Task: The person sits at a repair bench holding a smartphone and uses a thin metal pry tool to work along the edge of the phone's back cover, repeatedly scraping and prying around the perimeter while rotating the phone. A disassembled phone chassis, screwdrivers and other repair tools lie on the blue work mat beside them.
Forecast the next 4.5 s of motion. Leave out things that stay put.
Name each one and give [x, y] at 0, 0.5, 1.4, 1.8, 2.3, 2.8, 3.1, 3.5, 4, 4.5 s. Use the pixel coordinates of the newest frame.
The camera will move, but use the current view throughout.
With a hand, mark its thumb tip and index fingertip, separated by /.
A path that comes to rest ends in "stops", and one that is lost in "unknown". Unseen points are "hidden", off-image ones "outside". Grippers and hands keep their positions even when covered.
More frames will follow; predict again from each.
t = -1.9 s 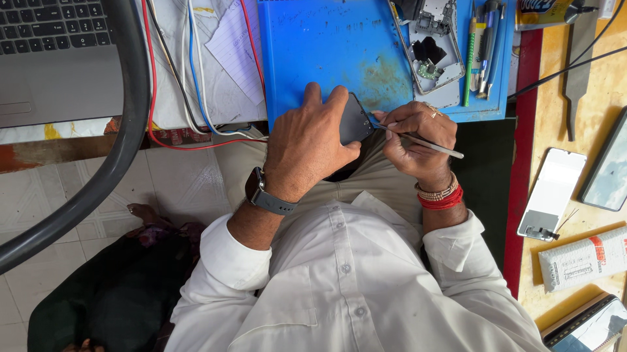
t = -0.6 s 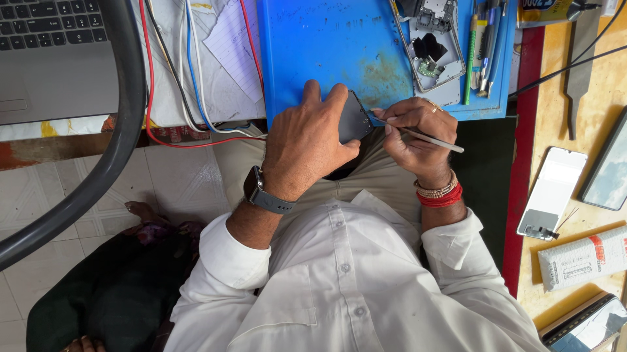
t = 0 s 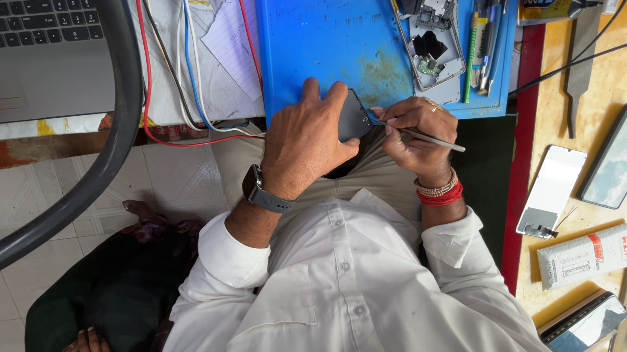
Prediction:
thin metal pry tool: [420, 135] [420, 135] [415, 133] [424, 128] [383, 117] [380, 116] [421, 117] [391, 119] [374, 122] [424, 116]
right hand: [387, 120]/[395, 123] [385, 120]/[395, 122] [382, 118]/[392, 121] [401, 110]/[401, 112] [373, 114]/[369, 102] [377, 115]/[383, 107] [412, 114]/[412, 118] [372, 119]/[374, 109] [375, 117]/[381, 114] [411, 106]/[412, 124]

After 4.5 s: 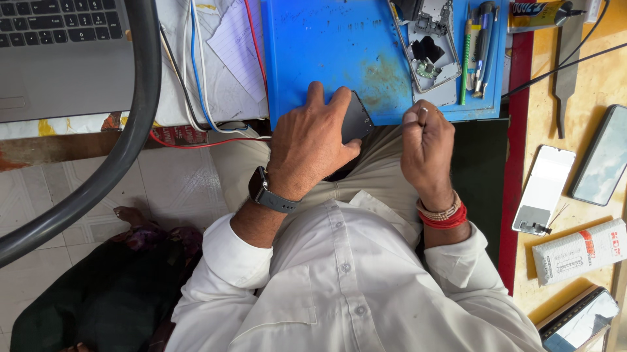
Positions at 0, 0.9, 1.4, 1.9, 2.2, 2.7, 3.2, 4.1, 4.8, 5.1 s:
thin metal pry tool: [421, 118] [395, 139] [391, 142] [392, 142] [387, 137] [394, 140] [392, 140] [387, 130] [400, 128] [405, 131]
right hand: [409, 109]/[410, 126] [373, 122]/[383, 122] [373, 122]/[380, 121] [374, 122]/[379, 121] [370, 118]/[375, 116] [373, 120]/[380, 118] [373, 119]/[379, 119] [369, 109]/[371, 110] [377, 110]/[384, 106] [381, 113]/[387, 111]

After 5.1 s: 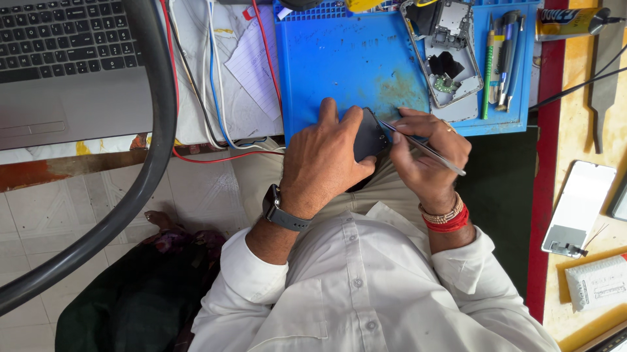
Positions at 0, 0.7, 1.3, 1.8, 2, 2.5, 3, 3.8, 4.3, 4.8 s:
thin metal pry tool: [422, 147] [413, 132] [422, 114] [420, 116] [441, 114] [385, 112] [380, 115] [417, 164] [428, 127] [404, 145]
right hand: [397, 128]/[404, 127] [388, 118]/[393, 115] [394, 110]/[399, 106] [393, 112]/[396, 109] [413, 102]/[412, 103] [382, 107]/[367, 97] [375, 113]/[374, 101] [390, 157]/[400, 151] [397, 124]/[404, 128] [381, 124]/[388, 122]

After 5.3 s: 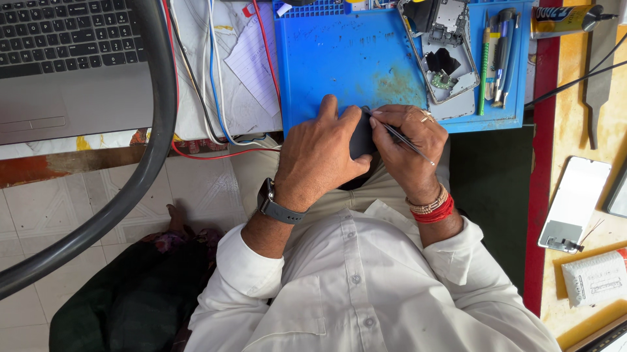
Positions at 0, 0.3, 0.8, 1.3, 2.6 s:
thin metal pry tool: [402, 139] [400, 141] [398, 140] [417, 105] [421, 87]
right hand: [374, 118]/[380, 116] [372, 120]/[377, 120] [367, 120]/[375, 120] [381, 106]/[387, 101] [383, 92]/[386, 99]

